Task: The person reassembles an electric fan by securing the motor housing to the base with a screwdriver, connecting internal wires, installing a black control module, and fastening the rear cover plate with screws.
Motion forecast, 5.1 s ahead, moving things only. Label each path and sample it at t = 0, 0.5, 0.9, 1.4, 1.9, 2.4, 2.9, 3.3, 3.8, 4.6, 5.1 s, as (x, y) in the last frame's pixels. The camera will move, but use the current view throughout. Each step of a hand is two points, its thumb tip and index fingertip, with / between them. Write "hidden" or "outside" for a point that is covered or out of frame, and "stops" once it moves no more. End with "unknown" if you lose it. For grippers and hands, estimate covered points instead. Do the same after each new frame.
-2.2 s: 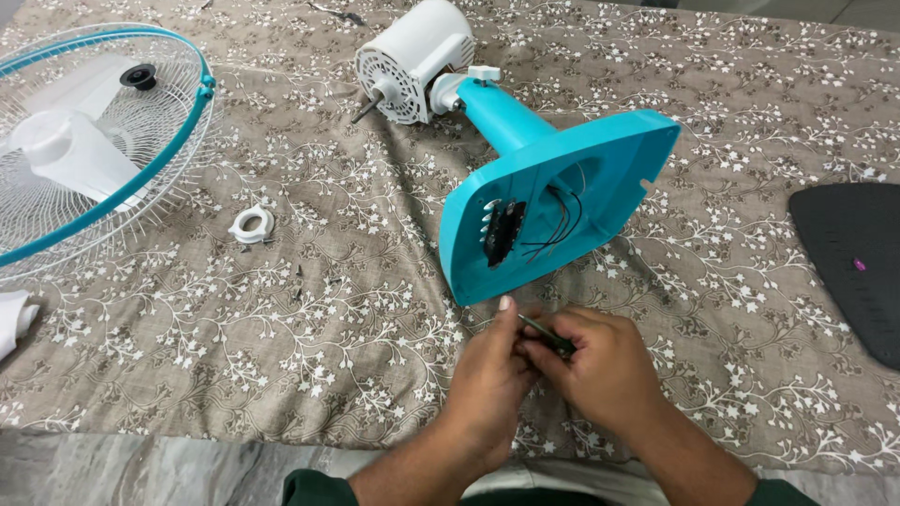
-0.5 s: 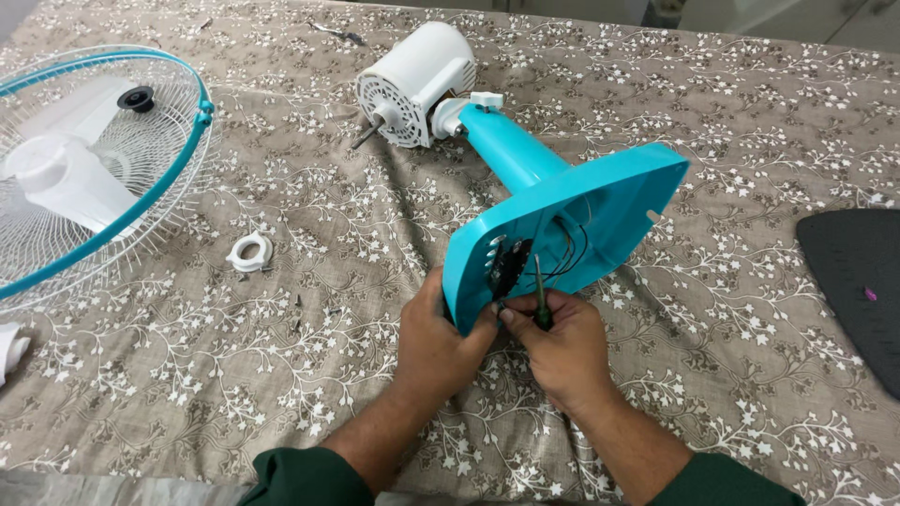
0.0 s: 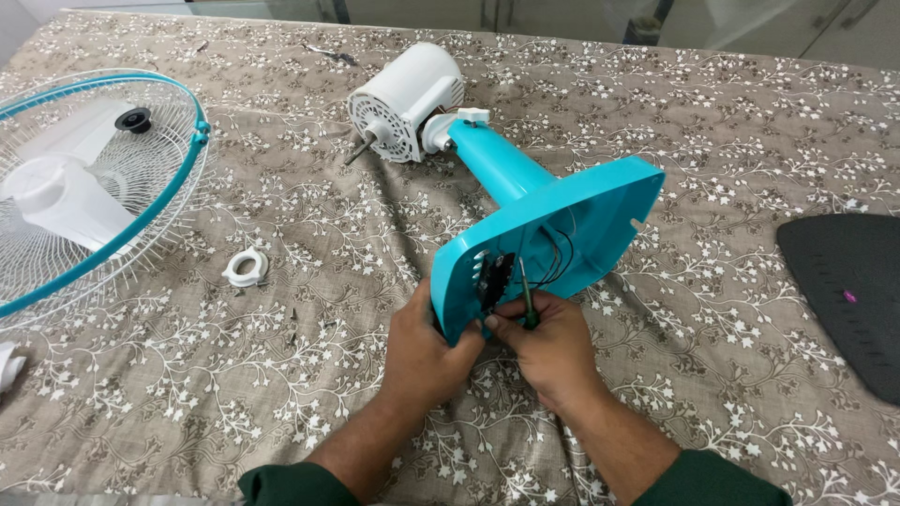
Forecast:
green-handled screwdriver: (529, 302) (530, 293) (530, 302) (528, 302) (533, 349) (533, 363) (529, 358) (529, 355) (521, 346) (518, 342) (525, 356)
left hand: (473, 323)/(461, 291) (474, 320)/(459, 274) (481, 325)/(458, 277) (485, 327)/(449, 266) stops
right hand: (491, 321)/(497, 314) (494, 322)/(503, 315) (498, 324)/(498, 319) (498, 320)/(500, 313) (531, 362)/(530, 336) (529, 376)/(521, 345) (532, 372)/(516, 336) (532, 367)/(520, 332) (529, 343)/(524, 359) (529, 340)/(531, 342) (523, 337)/(515, 349)

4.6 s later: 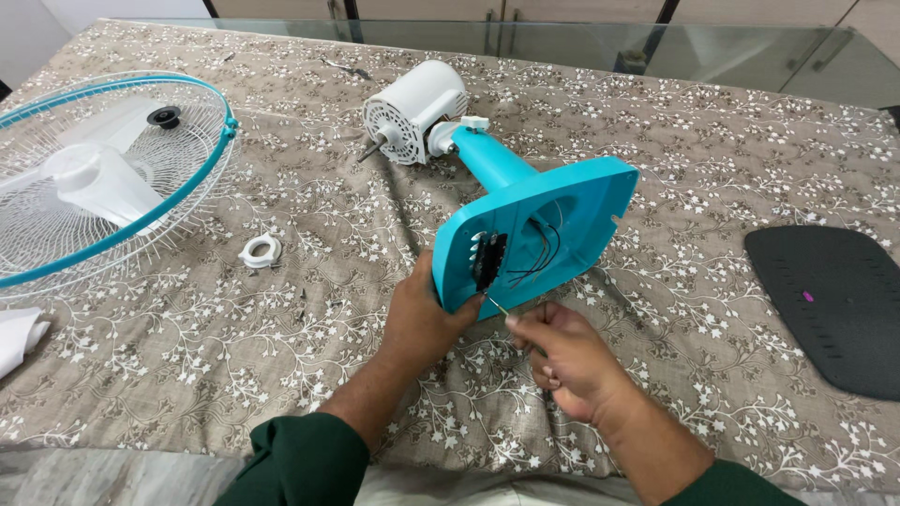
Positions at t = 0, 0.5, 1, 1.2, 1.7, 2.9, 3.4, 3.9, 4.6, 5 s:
green-handled screwdriver: (510, 318) (514, 328) (506, 317) (512, 330) (507, 319) (512, 338) (508, 336) (497, 319) (507, 351) (419, 341)
left hand: (484, 300)/(452, 250) (481, 298)/(450, 251) (481, 297)/(450, 245) (481, 296)/(449, 247) (480, 297)/(452, 254) (481, 300)/(450, 248) (481, 299)/(449, 248) (482, 299)/(449, 258) (469, 311)/(432, 256) (434, 364)/(441, 336)
right hand: (521, 315)/(522, 319) (516, 311)/(508, 323) (510, 320)/(510, 325) (515, 314)/(508, 322) (512, 322)/(506, 328) (511, 316)/(506, 326) (511, 317)/(503, 330) (505, 325)/(502, 331) (508, 329)/(500, 344) (453, 360)/(447, 350)

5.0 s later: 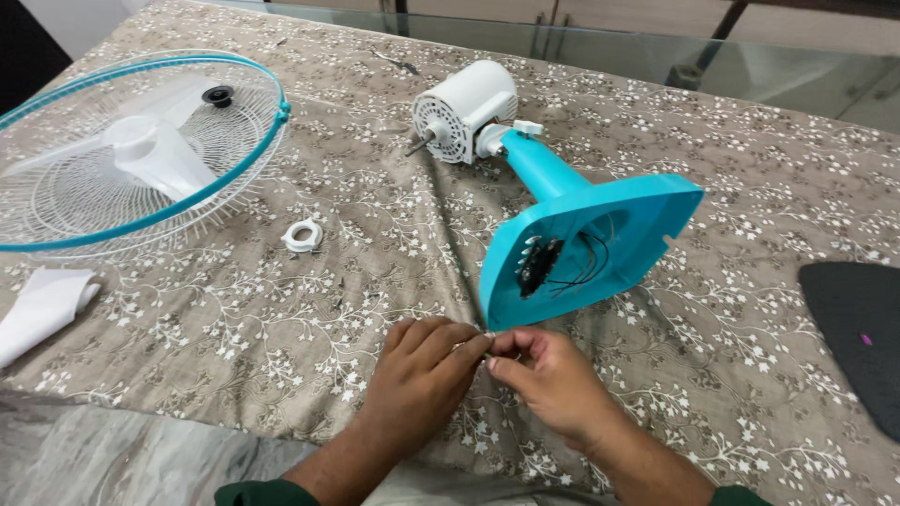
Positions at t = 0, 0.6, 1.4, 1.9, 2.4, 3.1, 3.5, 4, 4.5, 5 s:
green-handled screwdriver: (488, 347) (237, 265) (255, 261) stops
black cover plate: (859, 337) (859, 337) (870, 309) (871, 345) (799, 342) (598, 334) (829, 247) (687, 244) (676, 297) (622, 250)
left hand: (472, 366)/(483, 339) (229, 287)/(216, 281) (335, 271)/(320, 255) (411, 284)/(407, 271) (514, 351)/(499, 294) (535, 332)/(530, 279) (546, 371)/(540, 329) (603, 385)/(592, 314) (574, 361)/(571, 333) (551, 285)/(542, 237)
right hand: (488, 364)/(482, 353) (470, 379)/(471, 357) (820, 330)/(843, 325) (879, 335)/(867, 339) unknown

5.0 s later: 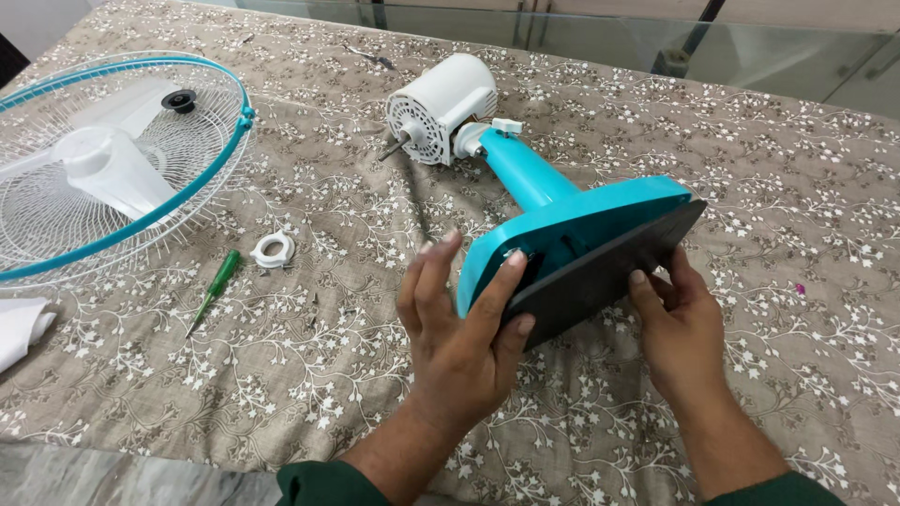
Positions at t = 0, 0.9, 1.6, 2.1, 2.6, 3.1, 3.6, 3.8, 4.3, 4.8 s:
turquoise fan stand with white motor: (546, 208) (527, 202) (527, 197) (532, 202) (532, 205) (531, 204) (535, 200) (535, 201) (520, 171) (528, 193)
black cover plate: (602, 277) (546, 281) (557, 270) (561, 273) (556, 277) (553, 277) (554, 274) (559, 275) (564, 248) (549, 266)
left hand: (530, 311)/(517, 260) (470, 269)/(447, 209) (513, 263)/(469, 189) (524, 263)/(464, 190) (509, 262)/(433, 179) (501, 263)/(474, 208) (517, 251)/(483, 206) (526, 244)/(493, 198) (489, 267)/(450, 217) (480, 319)/(445, 293)
right hand: (637, 277)/(656, 242) (591, 295)/(611, 237) (607, 254)/(638, 195) (610, 257)/(640, 198) (606, 260)/(627, 216) (687, 226)/(624, 205) (677, 214)/(635, 202) (665, 226)/(633, 210) (618, 257)/(596, 235) (604, 267)/(596, 237)

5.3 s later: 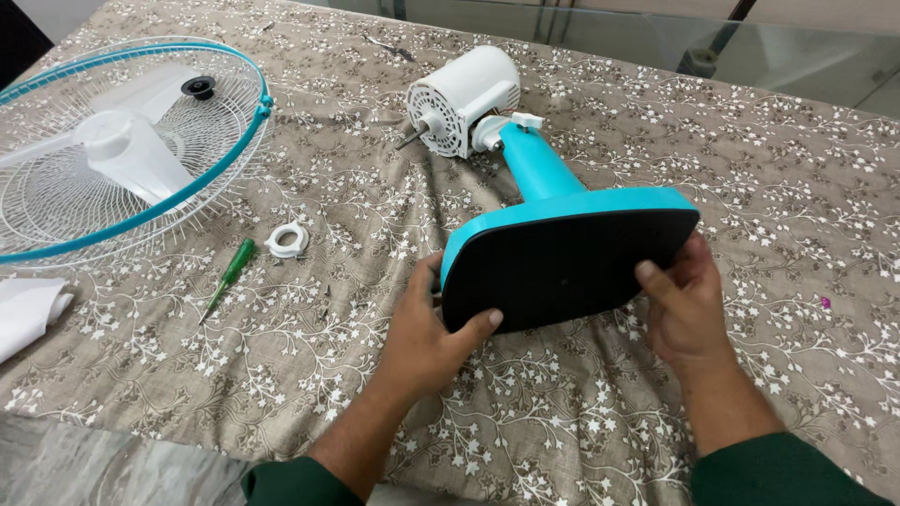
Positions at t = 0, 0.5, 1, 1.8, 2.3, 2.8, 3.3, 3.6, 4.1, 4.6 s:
black cover plate: (567, 271) (572, 268) (567, 273) (559, 275) (562, 273) (562, 273) (562, 273) (562, 273) (589, 251) (588, 247)
left hand: (496, 310)/(456, 259) (541, 234)/(505, 213) (516, 275)/(467, 219) (491, 334)/(454, 286) (350, 312)/(355, 284) (371, 309)/(367, 304) (496, 367)/(485, 359) (479, 327)/(467, 311) (461, 278)/(463, 210) (456, 278)/(459, 214)
right hand: (643, 261)/(658, 220) (671, 190)/(649, 194) (625, 247)/(644, 218) (593, 307)/(616, 247) (620, 309)/(673, 285) (535, 359)/(545, 352) (498, 376)/(495, 348) (504, 329)/(504, 317) (473, 260)/(487, 250) (471, 250)/(493, 247)

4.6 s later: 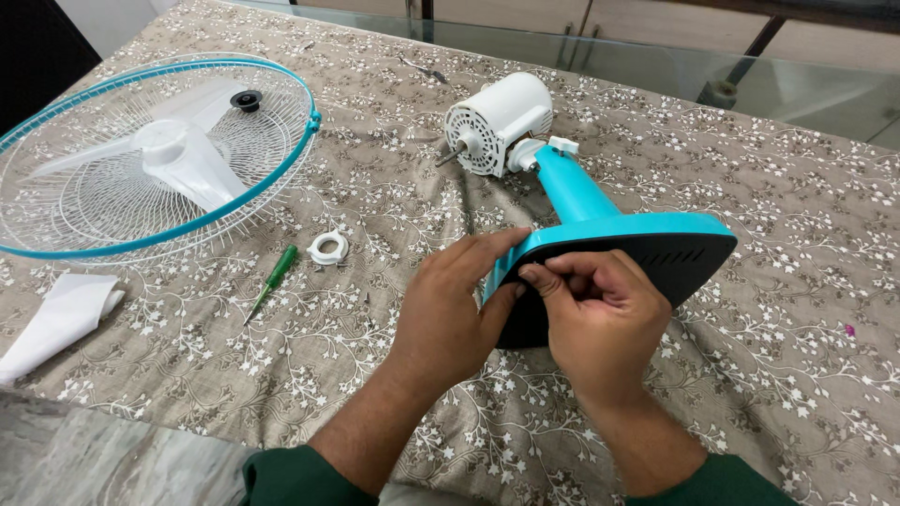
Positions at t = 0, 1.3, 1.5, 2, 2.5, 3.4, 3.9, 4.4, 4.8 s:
green-handled screwdriver: (274, 280) (398, 298) (533, 368) (561, 310) (564, 319) (565, 324) (560, 321) stops
black cover plate: (640, 267) (610, 294) (610, 294) (619, 291) stops
left hand: (513, 290)/(522, 230) (365, 291)/(368, 293) (499, 337)/(505, 326) (533, 264)/(536, 220) (531, 263)/(532, 223) (533, 263)/(531, 223) (531, 266)/(530, 225) stops
right hand: (528, 265)/(550, 262) (509, 380)/(531, 314) (522, 372)/(523, 340) (571, 344)/(543, 327) (579, 340)/(549, 328) (585, 320)/(559, 342) (571, 313)/(554, 338) (564, 307)/(554, 322) (558, 312)/(547, 322)

